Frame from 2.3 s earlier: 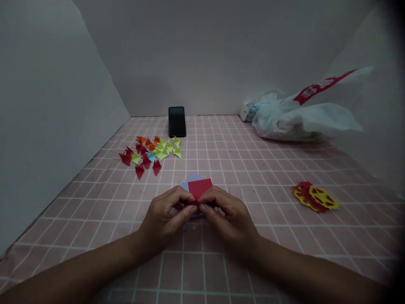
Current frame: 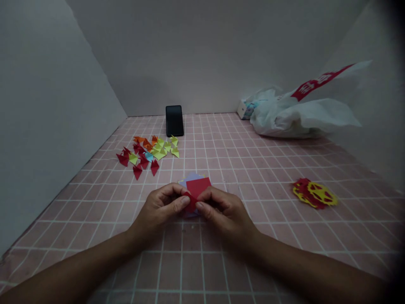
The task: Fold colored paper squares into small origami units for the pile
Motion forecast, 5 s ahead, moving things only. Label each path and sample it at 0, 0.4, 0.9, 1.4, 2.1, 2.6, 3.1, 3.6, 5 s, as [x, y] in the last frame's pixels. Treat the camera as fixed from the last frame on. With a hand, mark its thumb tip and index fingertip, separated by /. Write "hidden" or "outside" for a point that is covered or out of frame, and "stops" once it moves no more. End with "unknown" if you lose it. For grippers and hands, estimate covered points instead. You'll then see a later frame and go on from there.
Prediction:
left hand: [190, 198]/[189, 200] [192, 201]/[191, 204] [194, 203]/[192, 205] [194, 204]/[193, 206] [196, 206]/[192, 210] [198, 209]/[193, 214] [197, 210]/[191, 214] [189, 199]/[184, 192] [187, 199]/[186, 189]
right hand: [197, 204]/[197, 211] [200, 205]/[203, 216] [198, 205]/[201, 214] [197, 206]/[201, 215] [198, 204]/[203, 214] [198, 203]/[204, 215] [199, 201]/[204, 210] [201, 196]/[204, 206] [197, 203]/[202, 212]

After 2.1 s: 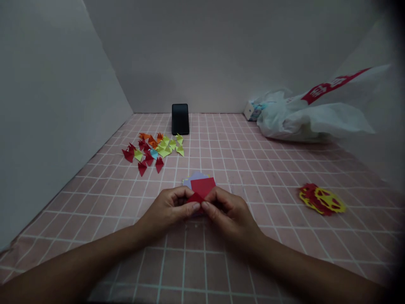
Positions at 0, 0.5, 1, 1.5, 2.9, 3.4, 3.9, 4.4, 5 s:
red origami paper piece: [197, 199] [197, 201] [201, 203] [199, 196] [197, 201] [199, 202] [202, 212] [204, 207] [201, 216]
left hand: [201, 205]/[197, 209] [203, 209]/[197, 213] [202, 209]/[196, 213] [195, 198]/[190, 190] [193, 198]/[192, 188] [197, 202]/[193, 209] [198, 209]/[190, 222] [196, 202]/[193, 212] [198, 208]/[190, 219]
right hand: [204, 203]/[209, 214] [203, 203]/[209, 214] [205, 200]/[210, 210] [207, 196]/[209, 206] [202, 202]/[207, 212] [202, 200]/[206, 208] [202, 198]/[206, 213] [206, 195]/[210, 208] [199, 204]/[211, 222]

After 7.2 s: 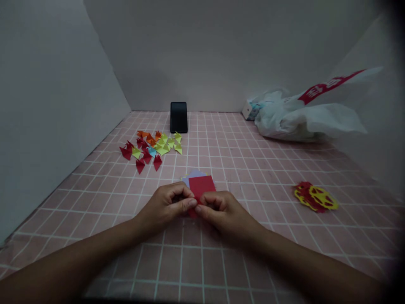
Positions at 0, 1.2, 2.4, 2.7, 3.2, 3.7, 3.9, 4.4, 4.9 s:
red origami paper piece: [194, 209] [195, 194] [195, 197] [195, 195] [192, 192] [192, 195] stops
left hand: [196, 201]/[192, 208] [192, 191]/[190, 185] [196, 198]/[191, 204] [194, 197]/[192, 201] [196, 196]/[193, 188] [193, 195]/[195, 190] [190, 189]/[192, 189] [193, 188]/[191, 197] [191, 188]/[190, 198]
right hand: [195, 207]/[203, 219] [199, 197]/[205, 207] [200, 196]/[206, 208] [197, 201]/[205, 210] [200, 201]/[201, 198] [200, 197]/[199, 200] [199, 200]/[197, 197] [196, 201]/[194, 199] [196, 201]/[195, 199]

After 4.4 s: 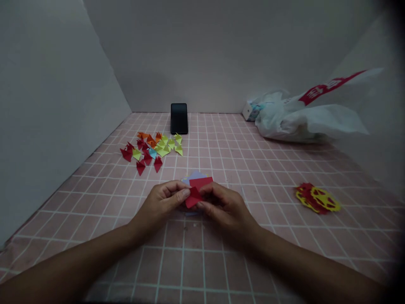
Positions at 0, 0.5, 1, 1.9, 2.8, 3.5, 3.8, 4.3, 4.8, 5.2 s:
red origami paper piece: [192, 198] [192, 198] [194, 197] [197, 199] [197, 198] [198, 200] [198, 199] [198, 203] [198, 205] [198, 207]
left hand: [194, 190]/[192, 199] [192, 190]/[191, 200] [198, 200]/[197, 196] [194, 198]/[195, 201] [195, 203]/[198, 202] [196, 204]/[199, 204] [195, 203]/[198, 203] [193, 198]/[195, 208] stops
right hand: [197, 203]/[195, 201] [197, 204]/[196, 201] [203, 197]/[201, 202] [204, 199]/[204, 198] [203, 199]/[203, 204] [205, 200]/[207, 208] [205, 200]/[206, 206] [205, 201]/[205, 207] [205, 202]/[205, 209] [206, 201]/[207, 206]

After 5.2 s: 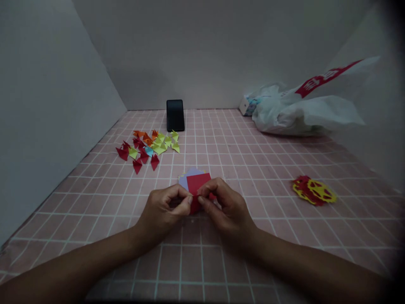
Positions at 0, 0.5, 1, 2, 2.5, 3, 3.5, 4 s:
left hand: [190, 198]/[191, 207] [191, 194]/[190, 201] [192, 195]/[192, 196] [194, 196]/[192, 197] stops

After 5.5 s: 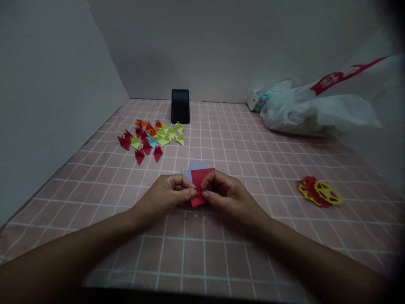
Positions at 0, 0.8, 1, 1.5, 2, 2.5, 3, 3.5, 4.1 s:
right hand: [202, 194]/[205, 194] [202, 190]/[204, 191] [200, 194]/[204, 200] [200, 193]/[205, 200] [200, 189]/[203, 200] [200, 190]/[202, 197] [204, 194]/[200, 199] [200, 197]/[195, 201] [202, 194]/[198, 196]

